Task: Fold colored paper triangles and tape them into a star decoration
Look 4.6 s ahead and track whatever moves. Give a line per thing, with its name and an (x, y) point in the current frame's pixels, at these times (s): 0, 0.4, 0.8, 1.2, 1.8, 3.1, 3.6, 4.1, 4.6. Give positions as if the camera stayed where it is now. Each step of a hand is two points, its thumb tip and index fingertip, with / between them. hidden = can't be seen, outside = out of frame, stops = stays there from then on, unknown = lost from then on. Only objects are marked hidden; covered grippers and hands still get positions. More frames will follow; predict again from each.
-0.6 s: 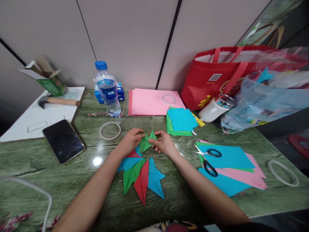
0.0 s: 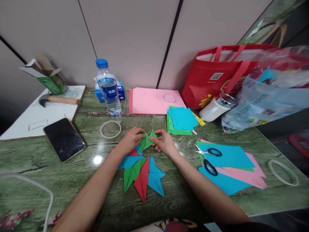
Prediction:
left hand: (142, 137)/(147, 137) (142, 137)/(147, 136) (142, 137)/(147, 136) (142, 137)/(146, 137) (143, 139)/(144, 142) (139, 137)/(148, 129) (140, 137)/(146, 133) (141, 137)/(142, 135) (141, 136)/(143, 134)
right hand: (150, 138)/(154, 133) (151, 138)/(155, 133) (151, 137)/(155, 133) (151, 137)/(155, 133) (150, 139)/(154, 134) (151, 137)/(154, 131) (148, 139)/(149, 133) (147, 139)/(146, 134) (146, 137)/(147, 134)

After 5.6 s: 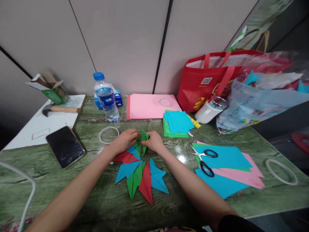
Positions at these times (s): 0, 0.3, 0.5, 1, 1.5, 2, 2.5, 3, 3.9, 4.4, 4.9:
green folded paper piece: (144, 139) (143, 138) (143, 139) (143, 139) (143, 139) (143, 139) (143, 139) (143, 140) (142, 144) stops
left hand: (136, 139)/(137, 142) (136, 139)/(137, 143) (135, 137)/(135, 141) (134, 140)/(136, 139) (137, 138)/(136, 135) (138, 138)/(139, 139) stops

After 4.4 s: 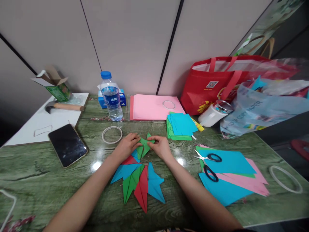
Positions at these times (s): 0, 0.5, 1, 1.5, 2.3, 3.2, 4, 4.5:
right hand: (147, 142)/(147, 141) (146, 143)/(147, 141) (146, 144)/(147, 142) (146, 144)/(146, 142) (150, 146)/(146, 139) (153, 151)/(146, 148) stops

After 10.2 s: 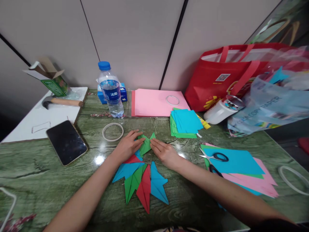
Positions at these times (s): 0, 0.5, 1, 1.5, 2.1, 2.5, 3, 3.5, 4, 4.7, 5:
left hand: (142, 143)/(145, 140) (142, 143)/(146, 139) (142, 143)/(146, 139) (142, 143)/(145, 137) (142, 143)/(145, 137) (143, 143)/(145, 137) (142, 142)/(145, 138) (142, 143)/(145, 138) (143, 144)/(146, 139) (142, 143)/(147, 137) (141, 141)/(148, 134)
right hand: (155, 151)/(149, 146) (155, 151)/(148, 146) (155, 151)/(148, 146) (152, 147)/(149, 146) (152, 147)/(149, 146) (152, 147)/(149, 147) (152, 147)/(149, 147) (152, 148)/(148, 146) (151, 151)/(147, 147) (151, 150)/(147, 146) (151, 144)/(154, 135)

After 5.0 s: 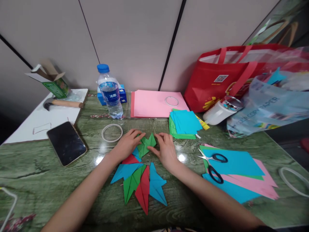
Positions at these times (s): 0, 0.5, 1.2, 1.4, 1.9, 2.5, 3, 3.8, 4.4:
green folded paper piece: (150, 142) (149, 139) (151, 139) (151, 139) (151, 138) (148, 135) (147, 135) (150, 139) (148, 146)
partly assembled multicolored paper star: (137, 172) (137, 171) (140, 172) (141, 172) (134, 172) (129, 172) (129, 171) (133, 173) (133, 174)
left hand: (140, 142)/(147, 135) (140, 142)/(141, 140) (141, 139)/(140, 140) (141, 140)/(140, 141) (140, 141)/(139, 144) (138, 143)/(139, 145) (136, 138)/(137, 141) (140, 135)/(141, 136) (142, 140)/(144, 138)
right hand: (150, 145)/(153, 136) (147, 142)/(147, 142) (149, 137)/(150, 136) (149, 137)/(150, 137) (150, 137)/(151, 139) (144, 139)/(149, 134) (143, 140)/(148, 134) (149, 137)/(150, 135) (152, 143)/(151, 142)

